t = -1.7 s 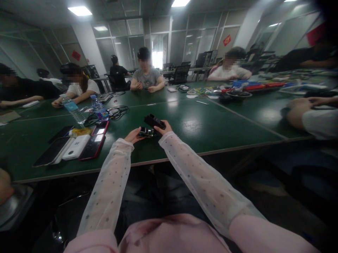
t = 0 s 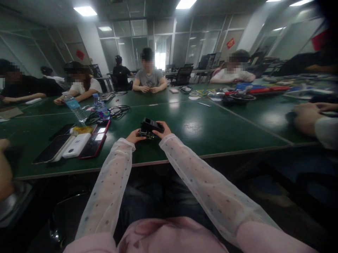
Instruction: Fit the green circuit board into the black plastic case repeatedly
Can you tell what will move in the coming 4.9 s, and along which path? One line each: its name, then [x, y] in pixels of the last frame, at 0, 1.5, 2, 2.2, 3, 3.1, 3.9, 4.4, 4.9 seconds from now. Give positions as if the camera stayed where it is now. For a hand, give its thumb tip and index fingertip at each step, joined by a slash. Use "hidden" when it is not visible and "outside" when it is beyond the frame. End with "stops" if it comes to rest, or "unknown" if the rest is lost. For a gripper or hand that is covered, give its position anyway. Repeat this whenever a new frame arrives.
black plastic case cover: [152, 126] [148, 130] [148, 130] [148, 130] [147, 120] [148, 119] [149, 119] [149, 119] [157, 111]
green circuit board with small screen: [146, 134] hidden hidden hidden hidden hidden hidden hidden [148, 121]
left hand: [146, 139]/[145, 131] [142, 129]/[143, 128] [142, 130]/[144, 129] [142, 130]/[144, 128] [141, 117]/[145, 119] [141, 115]/[146, 118] stops
right hand: [153, 132]/[156, 123] [154, 127]/[157, 126] [154, 128]/[156, 126] [155, 128]/[156, 126] [152, 116]/[155, 116] [152, 115]/[155, 115] [148, 121]/[150, 116] [148, 123]/[150, 117] [156, 111]/[159, 110]

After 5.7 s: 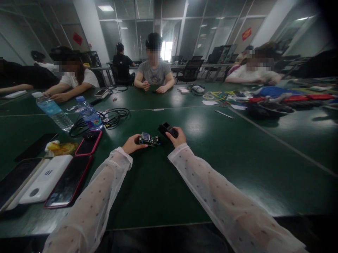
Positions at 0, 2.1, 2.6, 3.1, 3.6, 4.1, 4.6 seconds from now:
black plastic case cover: [168, 131] [153, 139] [151, 142] [151, 143] stops
right hand: [167, 133]/[171, 129] [155, 144]/[154, 133] [154, 149]/[154, 136] [155, 151]/[154, 139] stops

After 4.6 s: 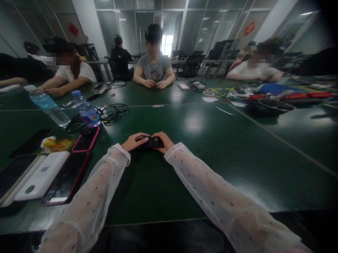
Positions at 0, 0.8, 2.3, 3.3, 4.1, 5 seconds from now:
black plastic case cover: [151, 142] [151, 142] [157, 133] [168, 129] [168, 129] [152, 134]
right hand: [155, 148]/[152, 138] [155, 148]/[152, 137] [158, 141]/[160, 129] [168, 133]/[172, 124] [169, 132]/[171, 124] [156, 140]/[158, 128]

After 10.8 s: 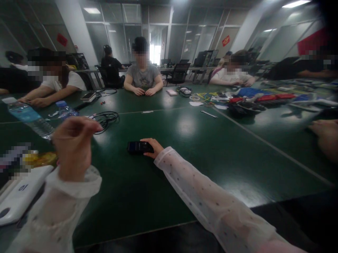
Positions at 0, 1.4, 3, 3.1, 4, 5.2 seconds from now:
black plastic case cover: [140, 148] [140, 145] [154, 135] [154, 135] [140, 146] [141, 148]
right hand: [146, 154]/[141, 141] [144, 153]/[143, 139] [155, 141]/[159, 128] [156, 141]/[157, 129] [146, 152]/[143, 139] [148, 153]/[142, 143]

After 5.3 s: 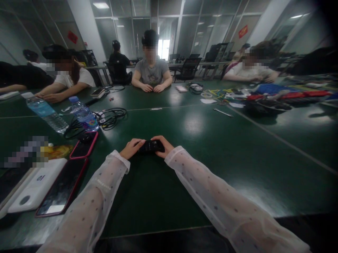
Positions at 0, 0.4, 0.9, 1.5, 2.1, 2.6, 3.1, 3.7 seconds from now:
black plastic case cover: [151, 146] [151, 146] [152, 146] [151, 146] [151, 146] [150, 145] [152, 140] [168, 129]
left hand: [143, 141]/[145, 141] [144, 141]/[145, 141] [146, 143]/[147, 142] [145, 142]/[147, 143] [144, 140]/[148, 141] [147, 156]/[147, 137] [146, 154]/[145, 139] [146, 153]/[147, 140]
right hand: [157, 152]/[152, 140] [154, 147]/[152, 140] [154, 148]/[154, 139] [154, 147]/[153, 141] [154, 147]/[153, 141] [154, 145]/[154, 138] [153, 148]/[156, 136] [167, 135]/[173, 127]

